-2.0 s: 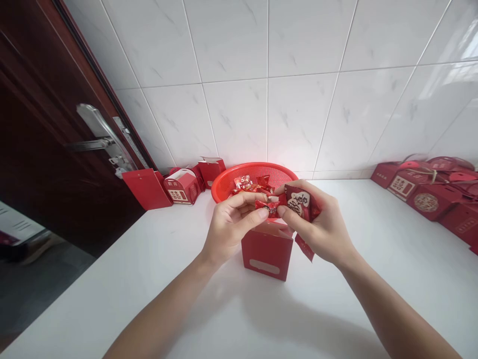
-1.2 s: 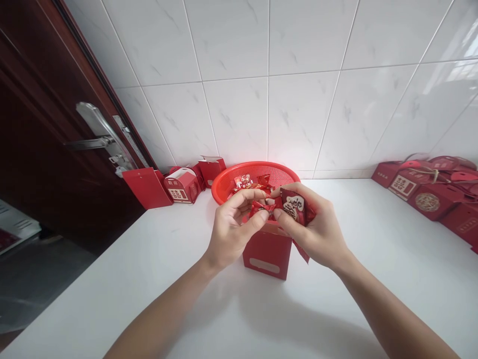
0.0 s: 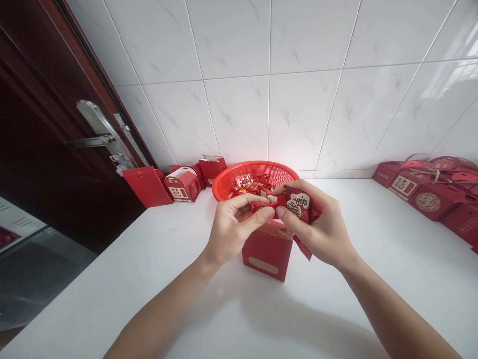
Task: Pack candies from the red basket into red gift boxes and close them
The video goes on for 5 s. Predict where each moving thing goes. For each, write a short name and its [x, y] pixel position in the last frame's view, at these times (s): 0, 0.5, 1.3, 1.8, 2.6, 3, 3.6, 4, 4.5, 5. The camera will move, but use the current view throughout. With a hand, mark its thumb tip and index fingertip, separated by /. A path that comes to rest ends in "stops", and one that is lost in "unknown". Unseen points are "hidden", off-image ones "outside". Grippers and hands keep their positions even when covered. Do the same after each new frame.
small red wrapped candy: [268, 203] [262, 199] [262, 198] [258, 218] [265, 214] [266, 227] [264, 226] [264, 225] [258, 216] hidden
dark red candy packet with cream label: [297, 203] [306, 195] [305, 194] [298, 197] [298, 211] [296, 209] stops
long red packet with gold lettering: [303, 244] [307, 238] [313, 242] [322, 242] hidden hidden hidden hidden hidden hidden
left hand: [276, 209]/[274, 205] [267, 201]/[261, 188] [261, 194]/[260, 191] [262, 223]/[268, 219] [264, 219]/[270, 218] [271, 231]/[278, 230] [270, 232]/[270, 229] [269, 229]/[269, 227] [268, 220]/[274, 220] [266, 223]/[263, 236]
right hand: [279, 209]/[278, 198] [280, 199]/[281, 190] [283, 192]/[279, 192] [286, 200]/[290, 201] [287, 217]/[293, 227] [283, 215]/[299, 221] [287, 215]/[300, 221] [284, 214]/[296, 222] [284, 215]/[297, 222] [287, 216]/[301, 220]

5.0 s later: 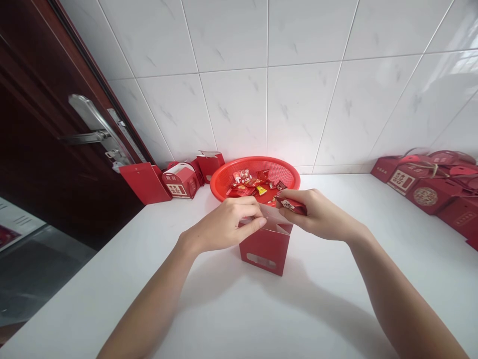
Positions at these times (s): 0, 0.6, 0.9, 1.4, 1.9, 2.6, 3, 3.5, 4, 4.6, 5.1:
dark red candy packet with cream label: [291, 204] [298, 189] [299, 188] [280, 203] [264, 213] hidden hidden hidden hidden hidden hidden
long red packet with gold lettering: hidden [320, 231] [318, 234] [295, 209] [282, 214] [306, 236] [298, 205] [280, 187] [278, 201] [272, 214] [273, 222]
left hand: [264, 218]/[260, 231] [267, 217]/[274, 205] [261, 213]/[267, 214] [258, 221]/[268, 208] [257, 222]/[267, 203] [259, 221]/[267, 208] [283, 233]/[284, 233] [268, 196]/[275, 196] [256, 215]/[259, 221] [260, 227]/[267, 196] [264, 227]/[262, 216]
right hand: [284, 211]/[298, 215] [279, 197]/[289, 202] [289, 198]/[297, 201] [271, 212]/[275, 207] [268, 219]/[271, 223] [280, 198]/[279, 207] [302, 176]/[284, 189] [288, 187]/[284, 182] [293, 201]/[286, 201] [286, 209]/[274, 213] [287, 213]/[280, 221]

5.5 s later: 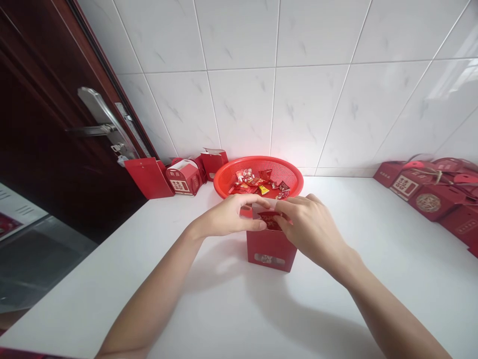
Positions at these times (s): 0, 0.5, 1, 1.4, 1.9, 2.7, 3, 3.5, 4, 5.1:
red gift box with oval window: [271, 244] [271, 247] [272, 246] [274, 246] [276, 246] [277, 238] [278, 239] [278, 236] [277, 234] [276, 231]
left hand: [269, 227]/[276, 208] [269, 226]/[275, 210] [271, 228]/[278, 211] [274, 228]/[281, 211] [275, 228]/[282, 211] [273, 211]/[280, 189] [272, 220]/[283, 208] [263, 218]/[281, 206] [263, 209]/[280, 202] [265, 206]/[273, 197]
right hand: [284, 213]/[274, 217] [277, 216]/[267, 228] [286, 218]/[263, 211] [289, 220]/[269, 225] [286, 217]/[274, 228] [297, 217]/[303, 221] [302, 216]/[307, 224] [298, 213]/[298, 219] [301, 206]/[294, 213] [289, 209]/[292, 216]

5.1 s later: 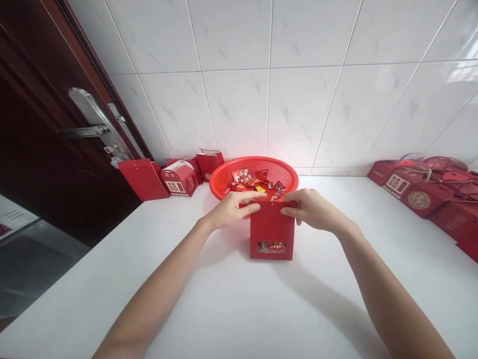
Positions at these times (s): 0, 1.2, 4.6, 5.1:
red gift box with oval window: [272, 230] [289, 220] [435, 202] [435, 202]
left hand: [261, 206]/[269, 197] [265, 196]/[267, 195] unknown
right hand: [285, 209]/[287, 216] [285, 186]/[290, 196] [305, 241]/[292, 239] [302, 239]/[292, 240]

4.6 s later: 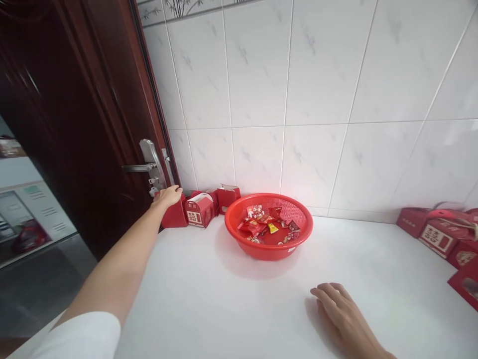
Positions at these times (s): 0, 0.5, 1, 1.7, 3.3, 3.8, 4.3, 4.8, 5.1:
red gift box with oval window: hidden hidden [178, 224] [270, 283] stops
right hand: [324, 299]/[309, 293] [322, 296]/[310, 296] [322, 293]/[313, 294] [320, 292]/[313, 289] [321, 289]/[313, 287] [322, 290]/[314, 287] stops

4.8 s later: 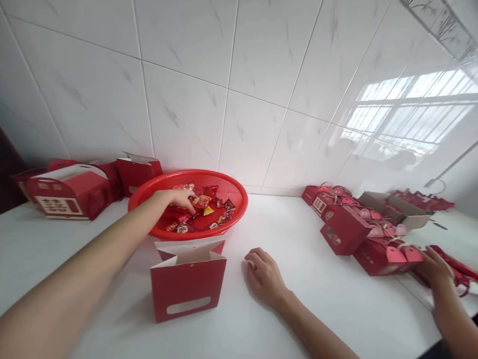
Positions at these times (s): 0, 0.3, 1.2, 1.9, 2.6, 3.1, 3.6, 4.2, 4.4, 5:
red and white wrapped candy: hidden hidden [202, 197] [208, 179] [218, 188] [219, 197] [218, 218] stops
red snack pouch with colorful print: hidden hidden [184, 209] [195, 199] [198, 204] [193, 199] [187, 198] [217, 186] [232, 182] [231, 183]
right hand: [250, 264]/[244, 264] [251, 265]/[244, 264] [249, 269]/[241, 263] [250, 268]/[242, 267] [215, 195]/[217, 189] [214, 199]/[217, 200] [212, 198]/[213, 198] [225, 186]/[231, 188] [237, 181]/[242, 188] [237, 183]/[243, 188]

